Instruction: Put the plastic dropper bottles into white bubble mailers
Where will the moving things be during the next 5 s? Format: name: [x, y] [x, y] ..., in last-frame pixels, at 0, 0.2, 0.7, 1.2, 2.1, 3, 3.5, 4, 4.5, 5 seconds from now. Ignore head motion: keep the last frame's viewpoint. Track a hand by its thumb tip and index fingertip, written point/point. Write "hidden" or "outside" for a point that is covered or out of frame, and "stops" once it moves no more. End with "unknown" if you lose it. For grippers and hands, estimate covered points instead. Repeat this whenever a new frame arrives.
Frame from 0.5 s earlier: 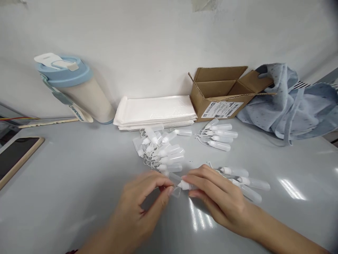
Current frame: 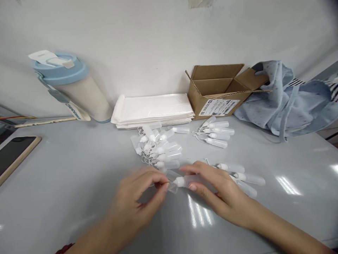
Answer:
translucent dropper bottle with white cap: [187, 181] [165, 145] [162, 143] [165, 143] stops
translucent dropper bottle with white cap: [217, 143] [217, 143] [217, 143] [215, 145] [184, 182] [178, 183] [178, 185] [178, 186] [178, 192] [180, 192]
left hand: [163, 184]/[167, 192] [143, 158]/[142, 159] [142, 149]/[149, 144] [143, 151]/[144, 149] [161, 174]/[165, 183] [165, 181]/[175, 184] [164, 182]/[174, 186] [164, 184]/[173, 192] [167, 189]/[178, 196] [164, 189]/[176, 194]
right hand: [191, 183]/[181, 172] [205, 154]/[200, 142] [214, 143]/[209, 139] [214, 143]/[209, 141] [198, 178]/[183, 169] [197, 181]/[183, 172] [198, 182]/[183, 173] [202, 181]/[183, 176] [203, 185]/[183, 185] [194, 190]/[188, 181]

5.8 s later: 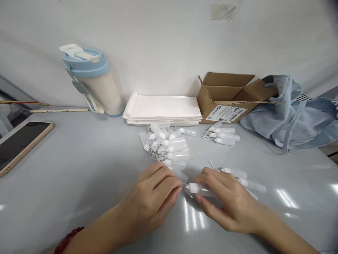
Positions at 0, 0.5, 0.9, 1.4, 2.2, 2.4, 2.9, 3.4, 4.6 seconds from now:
translucent dropper bottle with white cap: [201, 189] [202, 193] [204, 199] [204, 202] [202, 194] [201, 199] [198, 190] [163, 132] [170, 128]
left hand: [175, 185]/[183, 191] [178, 191]/[184, 199] [180, 195]/[187, 203] [179, 197]/[188, 208] [180, 191]/[186, 199] [180, 193]/[185, 205] [179, 186]/[177, 196] [156, 143]/[154, 150] [154, 146]/[157, 148]
right hand: [202, 193]/[195, 189] [207, 190]/[205, 200] [207, 192]/[201, 200] [204, 195]/[200, 204] [203, 189]/[198, 197] [199, 194]/[196, 200] [199, 187]/[194, 182] [217, 150]/[217, 138] [226, 143]/[220, 143]

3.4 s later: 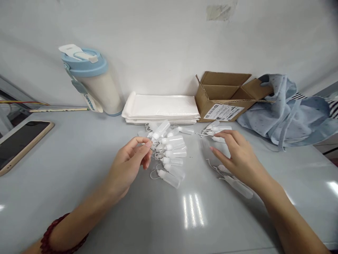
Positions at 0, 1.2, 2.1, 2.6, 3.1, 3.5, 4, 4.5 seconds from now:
translucent dropper bottle with white cap: [161, 131] [168, 126] stops
translucent dropper bottle with white cap: [220, 140] [219, 145] [196, 170] [196, 169] [195, 174] stops
left hand: [154, 141]/[152, 148] [152, 144]/[155, 146] [169, 165]/[171, 163] [171, 169]/[169, 186] [173, 168]/[169, 186] [174, 168]/[169, 189] stops
right hand: [214, 147]/[214, 136] [223, 141]/[217, 141] [198, 178]/[189, 168] [198, 180]/[189, 170] [198, 183]/[189, 174] stops

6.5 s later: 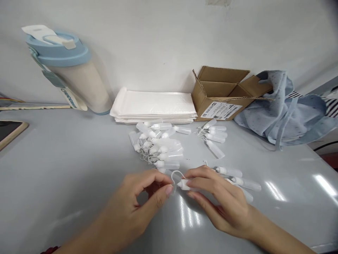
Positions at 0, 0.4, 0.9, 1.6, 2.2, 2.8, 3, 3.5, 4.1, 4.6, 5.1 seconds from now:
translucent dropper bottle with white cap: [192, 186] [192, 178] [189, 180] [188, 181] [160, 138] [167, 143] stops
translucent dropper bottle with white cap: [215, 149] [215, 149] [215, 149] [215, 149] [214, 150] [214, 151] [216, 153] [203, 169] [195, 186] [194, 192] [193, 189]
left hand: [170, 185]/[172, 193] [165, 179]/[166, 193] [168, 182]/[165, 199] [169, 182]/[166, 204] [139, 146]/[140, 163] [147, 153]/[150, 144] [145, 151]/[147, 143] [161, 174]/[166, 159] [166, 175]/[167, 182] [168, 177]/[167, 190] [171, 182]/[171, 197]
right hand: [195, 193]/[186, 187] [197, 186]/[187, 173] [198, 184]/[184, 171] [199, 186]/[186, 172] [202, 159]/[197, 146] [207, 149]/[202, 148] [209, 149]/[205, 149] [197, 162]/[199, 168] [189, 185]/[191, 189] [187, 191]/[184, 190] [187, 189]/[184, 186]

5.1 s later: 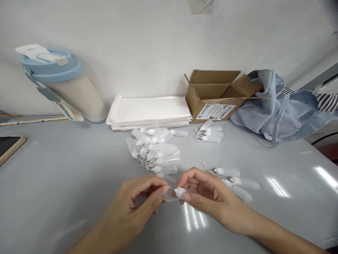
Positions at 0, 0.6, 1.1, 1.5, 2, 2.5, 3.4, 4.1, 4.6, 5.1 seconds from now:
translucent dropper bottle with white cap: [189, 193] [189, 196] [189, 197] [185, 185] [185, 187] stops
left hand: [167, 188]/[169, 203] [168, 192]/[168, 209] [167, 195]/[171, 205] [157, 179]/[161, 186] [162, 186]/[163, 201] [160, 188]/[165, 204] [163, 186]/[170, 196] [160, 188]/[167, 193] [160, 187]/[167, 193] [160, 183]/[166, 188]
right hand: [182, 194]/[180, 192] [182, 196]/[180, 195] [183, 199]/[186, 202] [186, 185]/[177, 180] [186, 190]/[178, 187] [187, 191]/[176, 191] [188, 192]/[177, 183] [189, 192]/[179, 184] [187, 193]/[175, 184] [187, 193]/[174, 184]

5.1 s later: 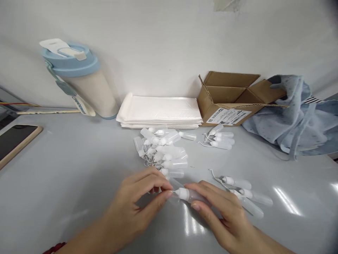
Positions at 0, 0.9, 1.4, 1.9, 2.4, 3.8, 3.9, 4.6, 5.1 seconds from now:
translucent dropper bottle with white cap: [191, 195] [174, 154] [176, 162] [176, 162] [176, 162] hidden hidden hidden hidden
translucent dropper bottle with white cap: [248, 205] [248, 205] [248, 205] [248, 205] [221, 194] [200, 213] [199, 210] [204, 211] [207, 216]
left hand: [167, 188]/[173, 194] [152, 169]/[152, 163] [162, 180]/[164, 179] [166, 179]/[168, 175] [170, 183]/[171, 177] [180, 193]/[177, 201] [180, 190]/[175, 202] [181, 189]/[180, 203] [178, 192]/[177, 208]
right hand: [195, 202]/[183, 192] [212, 185]/[204, 174] [257, 174]/[249, 176] [257, 215]/[258, 205] [222, 200]/[223, 198] [197, 218]/[203, 215] [197, 218]/[203, 215] [200, 219]/[206, 214] [205, 224]/[208, 218]

